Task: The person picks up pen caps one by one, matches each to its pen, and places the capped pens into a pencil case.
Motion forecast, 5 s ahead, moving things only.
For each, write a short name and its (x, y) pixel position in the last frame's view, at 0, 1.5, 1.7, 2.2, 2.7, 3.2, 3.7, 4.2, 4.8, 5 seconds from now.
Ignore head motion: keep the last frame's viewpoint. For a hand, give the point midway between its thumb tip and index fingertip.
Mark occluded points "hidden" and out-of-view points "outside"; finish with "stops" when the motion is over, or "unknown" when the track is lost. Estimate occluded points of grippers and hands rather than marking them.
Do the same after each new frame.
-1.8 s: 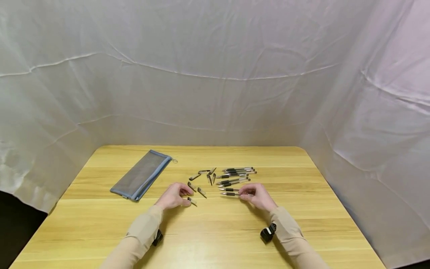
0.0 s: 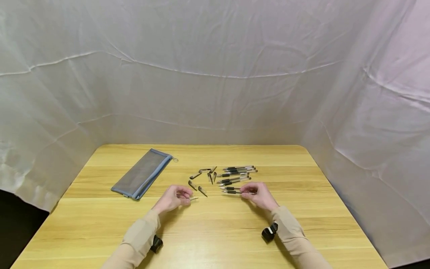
clear pen with black grip: (239, 193) (231, 197) (230, 197) (229, 197) (231, 197) (228, 198) stops
clear pen cap with black clip: (192, 199) (207, 198) (207, 198) (209, 198) (209, 198) (210, 200) stops
left hand: (192, 200) (205, 199) (205, 198) (207, 199) (206, 198) (208, 200) stops
right hand: (242, 194) (234, 198) (233, 198) (232, 198) (234, 197) (231, 199) stops

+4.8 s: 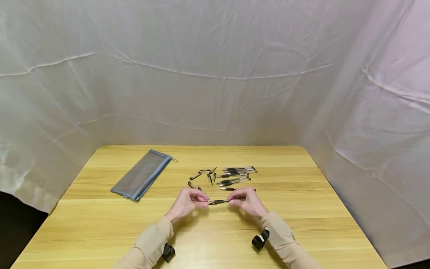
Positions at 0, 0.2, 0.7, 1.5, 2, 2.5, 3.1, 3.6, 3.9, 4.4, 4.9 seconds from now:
clear pen with black grip: (226, 201) (227, 202) (226, 200) (220, 210) stops
clear pen cap with black clip: (210, 203) (211, 203) (209, 200) (202, 210) stops
left hand: (209, 203) (210, 203) (209, 200) (202, 211) (202, 212) (202, 212) (202, 208) stops
right hand: (230, 202) (230, 202) (229, 201) (236, 211) (236, 212) (236, 212) (239, 202) (244, 187) (243, 188) stops

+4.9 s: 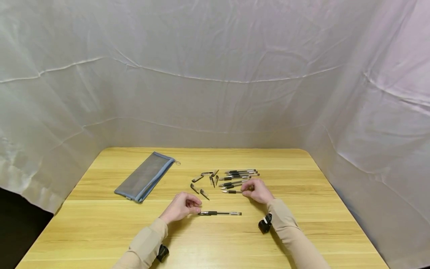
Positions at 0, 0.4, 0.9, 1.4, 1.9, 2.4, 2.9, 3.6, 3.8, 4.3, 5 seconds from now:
clear pen with black grip: (240, 192) (240, 192) (241, 194) (241, 197) (242, 197) (242, 197) (242, 198) (238, 197) (234, 197) stops
clear pen cap with black clip: (204, 194) (204, 194) (204, 194) (204, 194) (204, 195) (204, 195) (206, 196) (208, 198) (210, 198) stops
left hand: (202, 208) (202, 208) (202, 202) (205, 194) (206, 195) (206, 194) (205, 195) (208, 198) stops
right hand: (243, 193) (244, 193) (245, 196) (245, 198) (246, 198) (245, 198) (246, 198) (241, 198) (238, 198) stops

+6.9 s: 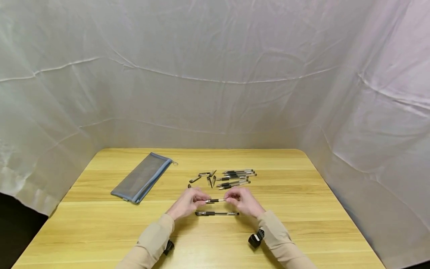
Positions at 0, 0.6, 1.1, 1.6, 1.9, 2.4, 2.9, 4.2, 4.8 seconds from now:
clear pen with black grip: (223, 200) (221, 201) (219, 205) stops
clear pen cap with black clip: (208, 202) (204, 202) (202, 206) stops
left hand: (210, 201) (205, 202) (203, 207) (202, 207) (202, 208) (203, 208) (202, 206) (199, 203) (199, 202)
right hand: (226, 200) (231, 200) (232, 207) (232, 208) (231, 208) (232, 208) (233, 205) (240, 185) (240, 188)

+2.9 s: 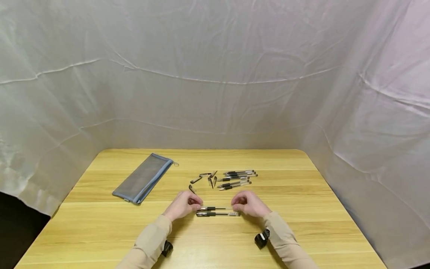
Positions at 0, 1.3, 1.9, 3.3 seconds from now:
left hand: (203, 206) (200, 203) (200, 203) (193, 188)
right hand: (233, 205) (241, 185) (241, 189) (243, 189)

